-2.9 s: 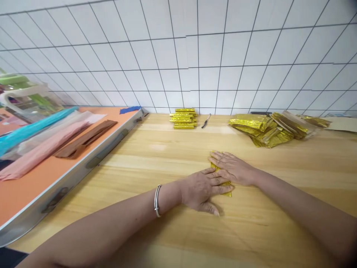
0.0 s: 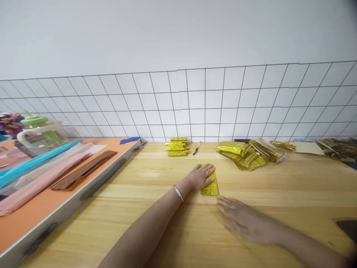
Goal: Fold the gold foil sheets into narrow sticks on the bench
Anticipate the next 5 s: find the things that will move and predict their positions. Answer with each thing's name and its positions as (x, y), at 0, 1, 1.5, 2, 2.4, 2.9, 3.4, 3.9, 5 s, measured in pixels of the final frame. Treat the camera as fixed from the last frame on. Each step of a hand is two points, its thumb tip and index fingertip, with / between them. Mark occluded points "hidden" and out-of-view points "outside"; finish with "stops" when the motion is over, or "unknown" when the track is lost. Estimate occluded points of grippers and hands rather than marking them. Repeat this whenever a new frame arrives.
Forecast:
left hand: (213, 180)/(216, 168) (211, 182)/(208, 168) (208, 184)/(207, 165) (207, 195)/(208, 170) (205, 195)/(207, 168) (198, 187)/(207, 183) (200, 190)/(206, 189) (202, 192)/(205, 189) (202, 184)/(199, 187)
right hand: (230, 226)/(217, 204) (206, 171)/(202, 163) (211, 176)/(209, 160) (215, 193)/(211, 171) (215, 195)/(210, 169) (223, 189)/(212, 184) (221, 191)/(211, 188) (218, 191)/(212, 190) (215, 186)/(217, 187)

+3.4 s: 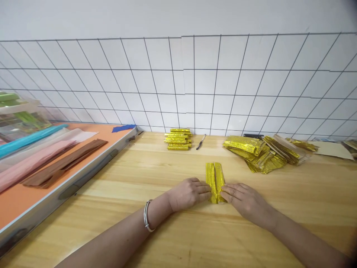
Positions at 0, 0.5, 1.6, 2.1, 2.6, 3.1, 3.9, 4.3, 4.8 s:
left hand: (206, 198)/(214, 197) (210, 201)/(213, 196) (209, 189)/(205, 192) (212, 197)/(219, 193) (209, 194)/(214, 185) (210, 189)/(210, 191) (209, 190)/(206, 193) (208, 190)/(206, 193) (211, 196)/(218, 194)
right hand: (233, 199)/(221, 195) (230, 199)/(221, 197) (225, 192)/(228, 193) (227, 192)/(224, 187) (228, 195)/(225, 188) (227, 189)/(229, 196) stops

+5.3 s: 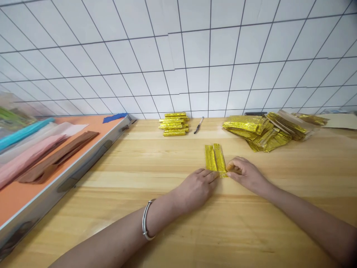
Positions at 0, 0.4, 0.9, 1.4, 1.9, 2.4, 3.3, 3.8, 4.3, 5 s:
folded gold foil sheet: (215, 161) (215, 161) (215, 160) (217, 161) (218, 162) (231, 167) (217, 188) (217, 188) (217, 188) (214, 175)
left hand: (212, 188)/(220, 181) (205, 177)/(217, 171) (207, 187)/(216, 184) (224, 196)/(220, 185) (220, 186)/(221, 183) (215, 173)/(214, 172) (209, 168)/(213, 169) (201, 175)/(210, 170) (212, 189)/(209, 174) (215, 186)/(208, 164)
right hand: (229, 173)/(229, 171) (231, 174)/(227, 174) (232, 175)/(226, 175) (234, 181)/(227, 179) (231, 169)/(223, 161) (231, 194)/(233, 188) (234, 183)/(230, 182) (227, 177)/(219, 166) (227, 178)/(219, 166) (224, 179)/(217, 155)

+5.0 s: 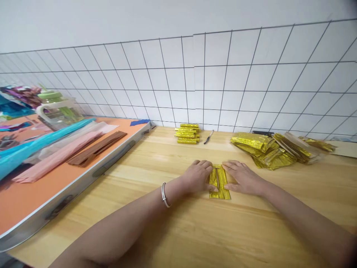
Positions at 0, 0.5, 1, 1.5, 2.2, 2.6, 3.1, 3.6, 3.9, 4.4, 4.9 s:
folded gold foil sheet: (219, 182) (219, 181) (219, 182) (218, 181) (218, 178) (218, 176) stops
left hand: (219, 192)/(214, 172) (215, 193)/(219, 176) (214, 201)/(218, 176) (214, 201)/(218, 176) (214, 195)/(213, 194) (213, 188)/(213, 190) (212, 186)/(213, 188) (212, 192)/(213, 193) (213, 192)/(215, 195) (213, 187)/(209, 191) (214, 186)/(210, 188)
right hand: (227, 187)/(223, 165) (226, 191)/(220, 169) (228, 204)/(220, 172) (236, 196)/(224, 192) (231, 195)/(226, 194) (229, 191)/(229, 193) (229, 189)/(232, 193) (228, 192)/(225, 189) (225, 194)/(223, 194) (225, 189)/(226, 191) (226, 189)/(227, 191)

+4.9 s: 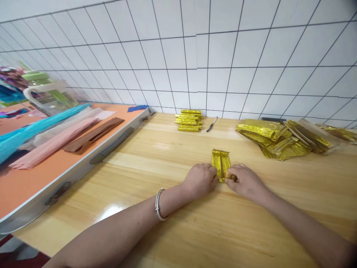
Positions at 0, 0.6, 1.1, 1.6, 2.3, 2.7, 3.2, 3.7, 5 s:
left hand: (217, 177)/(212, 179) (219, 184)/(218, 184) (219, 188)/(218, 188) (220, 189)/(224, 185) (221, 190)/(228, 185) (222, 190)/(229, 184) (219, 193)/(226, 186) (212, 200)/(224, 190) (212, 180)/(213, 177)
right hand: (230, 180)/(231, 183) (229, 180)/(231, 183) (236, 178)/(239, 182) (235, 179)/(237, 182) (235, 179)/(238, 180) (241, 191)/(232, 180) (237, 196)/(231, 184) (233, 198)/(226, 182) (233, 197)/(225, 181)

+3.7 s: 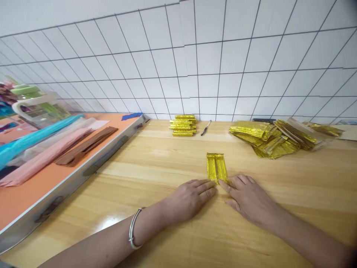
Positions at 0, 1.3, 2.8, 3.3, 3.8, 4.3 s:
folded gold foil sheet: (216, 168) (216, 167) (215, 169) (214, 169) (215, 170) (215, 180)
left hand: (207, 203)/(219, 192) (207, 183)/(208, 179) (210, 182)/(210, 183) (209, 195)/(215, 190) (205, 196)/(217, 190) (243, 219)/(242, 200)
right hand: (229, 199)/(221, 183) (229, 198)/(220, 182) (228, 197)/(220, 183) (233, 199)/(224, 184) (236, 195)/(227, 185) (243, 189)/(232, 180)

